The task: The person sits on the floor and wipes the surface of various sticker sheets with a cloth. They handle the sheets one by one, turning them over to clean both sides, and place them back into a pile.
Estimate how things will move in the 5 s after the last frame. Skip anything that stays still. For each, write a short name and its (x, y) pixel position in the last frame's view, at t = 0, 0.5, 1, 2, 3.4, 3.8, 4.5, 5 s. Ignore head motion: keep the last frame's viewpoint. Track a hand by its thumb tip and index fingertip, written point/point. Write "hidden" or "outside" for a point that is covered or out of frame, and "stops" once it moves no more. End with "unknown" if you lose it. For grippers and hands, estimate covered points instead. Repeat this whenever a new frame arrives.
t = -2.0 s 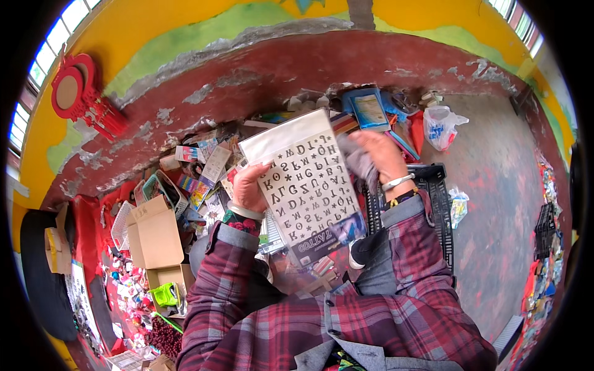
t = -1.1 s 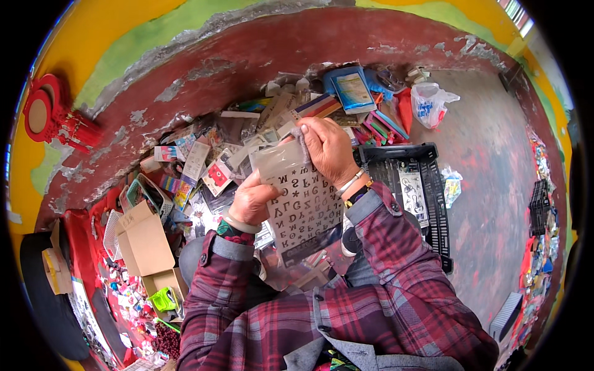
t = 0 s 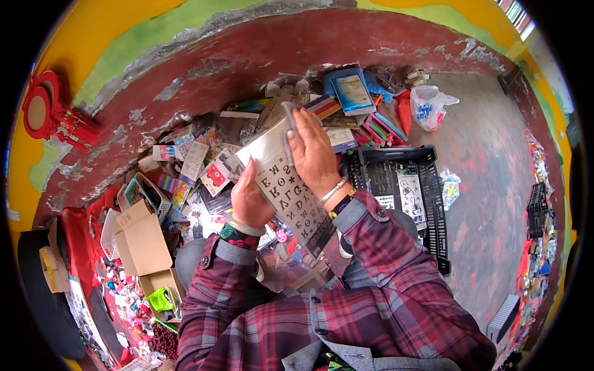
alphabet tattoo sticker sheet: (290, 188) (294, 189) (290, 196) (292, 169) (248, 150) (250, 143) (280, 159) (290, 156)
gray cloth: (291, 119) (295, 113) (298, 124) (327, 142) (276, 134) (283, 123) (306, 120) (304, 141)
left hand: (248, 161)/(275, 146) (248, 159)/(278, 149) (245, 155)/(271, 144) (241, 160)/(274, 153) (217, 154)/(242, 139) (222, 151)/(241, 135) (244, 163)/(269, 151) (249, 149)/(226, 121)
right hand: (287, 136)/(292, 112) (295, 127)/(299, 104) (274, 151)/(275, 120) (323, 123)/(322, 116) (258, 191)/(253, 159) (262, 178)/(259, 146) (306, 122)/(310, 104) (312, 142)/(306, 135)

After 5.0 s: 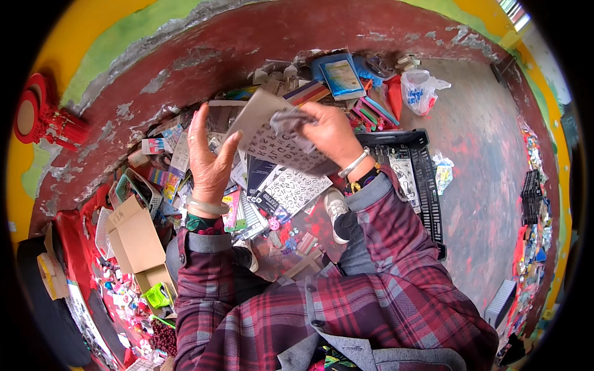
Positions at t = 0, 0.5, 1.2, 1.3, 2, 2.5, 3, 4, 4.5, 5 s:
alphabet tattoo sticker sheet: (277, 139) (265, 165) (243, 158) (244, 157) (219, 140) (218, 135) (251, 153) (288, 176) (276, 160) (285, 166)
gray cloth: (291, 123) (275, 151) (324, 139) (325, 138) (280, 142) (304, 118) (265, 138) (264, 142) (318, 105) (317, 113)
left hand: (234, 133)/(210, 106) (234, 149)/(237, 144) (177, 146)/(182, 138) (176, 143)/(180, 134) (173, 146)/(188, 125) (189, 143)/(205, 126) (217, 140)/(247, 122) (288, 183)/(295, 167) (256, 176)/(268, 152) (264, 172)/(274, 143)
right hand: (299, 124)/(293, 117) (287, 148)/(280, 139) (331, 141)/(315, 133) (331, 140)/(314, 130) (273, 183)/(259, 172) (313, 114)/(314, 90) (268, 138)/(268, 106) (269, 147)/(257, 120) (324, 91)/(312, 94) (312, 105)/(312, 98)

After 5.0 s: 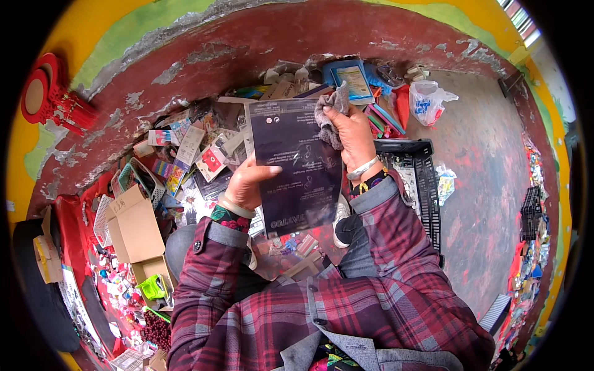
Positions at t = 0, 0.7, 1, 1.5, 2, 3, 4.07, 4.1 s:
alphabet tattoo sticker sheet: (295, 165) (289, 190) (289, 195) (310, 178) (291, 151) (277, 134) (234, 118) (234, 118)
gray cloth: (329, 116) (292, 141) (287, 148) (346, 101) (316, 104) (318, 119) (296, 148) (293, 148)
left hand: (275, 169)/(286, 142) (289, 171)/(298, 154) (289, 172)/(298, 159) (293, 187)/(303, 179) (264, 160)/(278, 155) (249, 149)/(257, 142) (212, 130)/(219, 120) (213, 130)/(218, 120)
right hand: (326, 108)/(325, 101) (290, 144)/(289, 127) (291, 147)/(294, 134) (347, 93)/(348, 92) (315, 117)/(310, 99) (321, 102)/(314, 94) (294, 135)/(289, 132) (291, 137)/(286, 133)

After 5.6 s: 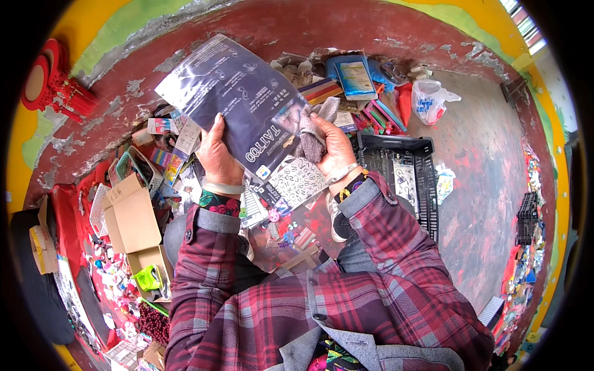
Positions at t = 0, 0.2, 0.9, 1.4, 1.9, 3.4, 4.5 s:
alphabet tattoo sticker sheet: (239, 104) (240, 106) (243, 105) (246, 119) (233, 125) (304, 174) (275, 146)
gray cloth: (311, 132) (299, 143) (313, 131) (284, 136) hidden (285, 120) (315, 117)
left hand: (219, 117)/(218, 105) (225, 119)/(222, 106) (223, 118)/(227, 107) (195, 119)/(216, 98) (204, 123)/(214, 107) (258, 150)/(279, 142) (228, 129)/(254, 117)
right hand: (315, 114)/(306, 113) (296, 130)/(293, 126) (314, 115)/(312, 111) (282, 173)/(269, 164) (291, 183)/(274, 168) (277, 151)/(270, 121) (321, 109)/(317, 113)

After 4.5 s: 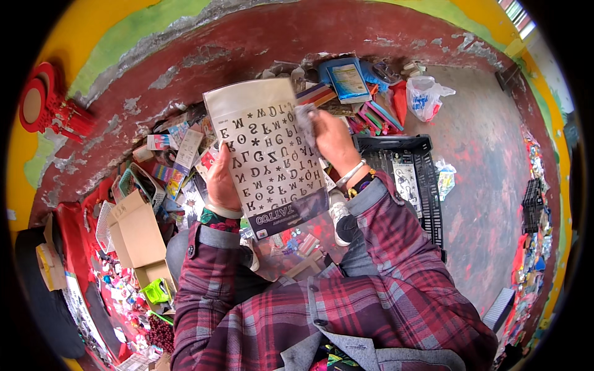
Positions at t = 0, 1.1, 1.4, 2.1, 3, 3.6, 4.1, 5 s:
alphabet tattoo sticker sheet: (267, 158) (249, 134) (232, 132) (230, 137) (240, 128) (241, 132) (239, 152) (288, 177)
gray cloth: (305, 125) (251, 153) (284, 125) (310, 140) (294, 150) (301, 141) (321, 143) (297, 121)
left hand: (220, 145)/(244, 131) (211, 137)/(225, 125) (192, 138)/(210, 118) (180, 139)/(201, 117) (216, 143)/(221, 124) (204, 150)/(214, 125) (197, 148)/(204, 132) (274, 173)/(280, 148)
right hand: (310, 117)/(308, 121) (254, 197)/(234, 183) (298, 139)/(284, 121) (305, 127)/(291, 123) (294, 132)/(286, 131) (297, 134)/(289, 140) (318, 129)/(315, 125) (296, 126)/(293, 112)

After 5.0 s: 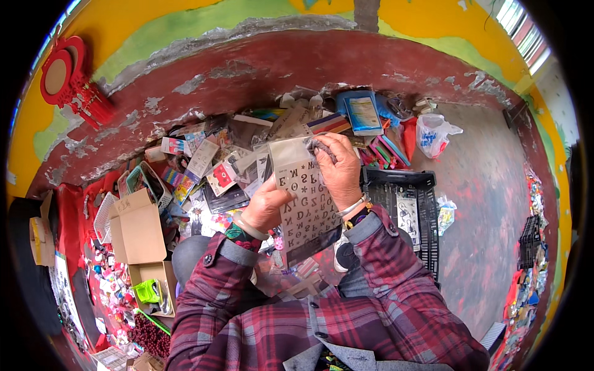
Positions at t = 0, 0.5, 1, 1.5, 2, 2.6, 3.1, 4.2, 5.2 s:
alphabet tattoo sticker sheet: (304, 199) (302, 196) (304, 196) (303, 196) (304, 193) (295, 186) (291, 194) (287, 192) (287, 220)
gray cloth: (320, 149) (294, 167) (286, 177) (286, 178) (283, 179) (352, 153) (337, 161) (351, 139) (296, 191)
left hand: (292, 194)/(300, 172) (290, 196)/(300, 172) (290, 196)/(299, 173) (290, 197)/(298, 175) (285, 197)/(294, 174) (259, 187)/(270, 159) (256, 189)/(270, 167) (281, 174)/(286, 170) (294, 201)/(299, 199)
right hand: (318, 153)/(318, 141) (304, 171)/(299, 163) (300, 178)/(296, 171) (299, 178)/(296, 173) (298, 183)/(294, 177) (365, 133)/(356, 130) (341, 144)/(331, 134) (370, 132)/(356, 124) (293, 189)/(306, 177)

